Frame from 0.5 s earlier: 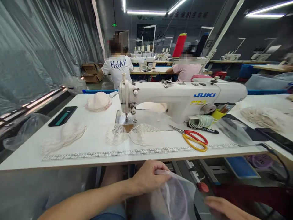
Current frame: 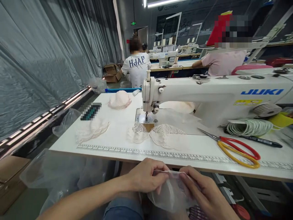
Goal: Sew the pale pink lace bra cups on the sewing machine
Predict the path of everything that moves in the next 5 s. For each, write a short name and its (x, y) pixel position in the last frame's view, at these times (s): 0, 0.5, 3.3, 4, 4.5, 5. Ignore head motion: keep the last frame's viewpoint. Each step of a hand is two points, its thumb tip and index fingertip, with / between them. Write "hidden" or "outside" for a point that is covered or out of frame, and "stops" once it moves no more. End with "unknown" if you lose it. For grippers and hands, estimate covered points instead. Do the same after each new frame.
sheer mesh lining piece: (171, 192) (178, 148) (156, 195) (119, 153) (134, 135) (142, 139)
pale pink lace cup panel: (138, 133) (138, 133) (138, 133) (138, 133) (138, 133) (146, 133)
stack of lace cup panels: (168, 136) (168, 136) (168, 136) (168, 136) (177, 133) (187, 130)
left hand: (168, 176)/(174, 180) (167, 138)/(170, 137) (158, 173)/(168, 175) (121, 133)/(123, 135) (137, 123)/(137, 126) (144, 127)/(145, 124)
right hand: (181, 173)/(182, 185) (186, 133)/(191, 144) (158, 176)/(155, 169) (134, 137)/(139, 148) unknown

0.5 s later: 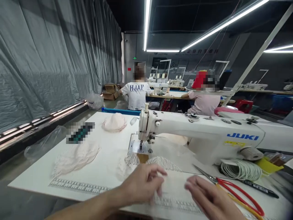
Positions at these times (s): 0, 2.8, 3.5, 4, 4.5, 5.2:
sheer mesh lining piece: (174, 196) outside (103, 200) (124, 169) (132, 175) (131, 173)
pale pink lace cup panel: (129, 164) (129, 164) (129, 164) (129, 164) (137, 167) (138, 164)
stack of lace cup panels: (165, 170) (165, 170) (165, 170) (173, 168) (180, 167) (180, 167)
left hand: (161, 182)/(165, 179) outside (110, 170)/(112, 172) (128, 153)/(129, 156) (136, 159)/(138, 155) (137, 155)/(137, 154)
right hand: (181, 176)/(187, 190) outside (125, 178)/(129, 193) unknown

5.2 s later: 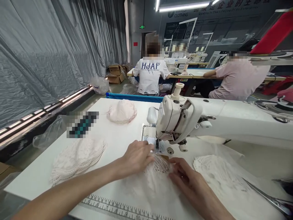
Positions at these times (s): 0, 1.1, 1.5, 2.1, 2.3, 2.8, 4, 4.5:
sheer mesh lining piece: (147, 183) (145, 187) (145, 184) (145, 181) (145, 181) (143, 179) (141, 179) (143, 177)
pale pink lace cup panel: (157, 172) (151, 178) (152, 174) (152, 173) (152, 172) (149, 171) stops
left hand: (154, 158)/(154, 156) (153, 163)/(151, 165) (153, 157)/(150, 160) (153, 156)/(151, 158) (153, 157)/(151, 158) (154, 155)/(151, 158) (156, 157)/(152, 155) (156, 156)/(152, 154)
right hand: (171, 170)/(168, 164) (171, 195)/(160, 193) unknown

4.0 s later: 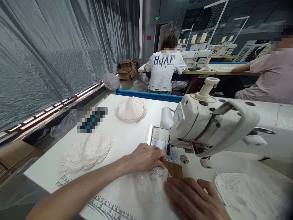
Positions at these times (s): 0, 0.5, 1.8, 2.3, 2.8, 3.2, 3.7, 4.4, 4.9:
sheer mesh lining piece: (147, 188) (150, 186) (154, 194) (154, 161) (152, 152) (151, 144) stops
pale pink lace cup panel: (156, 181) (157, 179) (163, 185) (161, 162) (161, 152) (162, 146) stops
left hand: (166, 165)/(161, 161) (166, 164)/(162, 161) (162, 169)/(166, 168) unknown
right hand: (179, 198)/(167, 187) (193, 198)/(176, 186) (183, 194)/(170, 183) (181, 179)/(170, 167) (179, 180)/(171, 165) (179, 177)/(170, 164) (180, 183)/(170, 172) (178, 183)/(170, 167) (176, 184)/(169, 166)

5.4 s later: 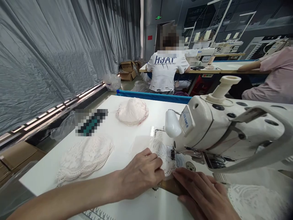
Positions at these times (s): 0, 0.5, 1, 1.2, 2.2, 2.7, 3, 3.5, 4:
sheer mesh lining piece: (153, 151) (152, 150) (153, 151) (153, 151) (154, 153) (154, 153) (153, 152) (154, 146) (154, 162)
pale pink lace cup panel: (164, 155) (162, 153) (164, 155) (163, 155) (164, 156) (164, 155) (164, 154) (163, 147) (163, 164)
left hand: (155, 168)/(155, 176) (170, 176)/(163, 170) (158, 166)/(156, 176) (158, 167)/(155, 177) (164, 173)/(164, 179) (165, 178)/(162, 182) (164, 176)/(162, 183) (159, 162)/(159, 166) outside/(166, 192)
right hand: (181, 193)/(175, 172) (178, 172)/(172, 172) (183, 182)/(172, 176) (183, 186)/(172, 178) (188, 186)/(174, 176) unknown

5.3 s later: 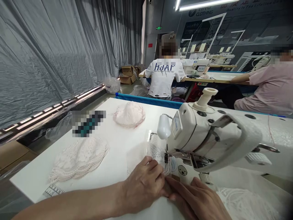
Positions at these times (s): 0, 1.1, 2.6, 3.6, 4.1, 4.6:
sheer mesh lining piece: (147, 156) (148, 152) (154, 197) (153, 198) (158, 197) (159, 174)
pale pink lace cup panel: (158, 156) (159, 152) (155, 188) (159, 187) (164, 185) (163, 174)
left hand: (170, 188)/(163, 181) (174, 188)/(169, 171) outside (161, 177)/(163, 169) (163, 182)/(163, 181) (165, 157)/(158, 162)
right hand: (175, 190)/(166, 177) (175, 185)/(170, 168) (167, 183)/(168, 172) (169, 199)/(163, 182) (170, 203)/(165, 186) (181, 181)/(172, 167)

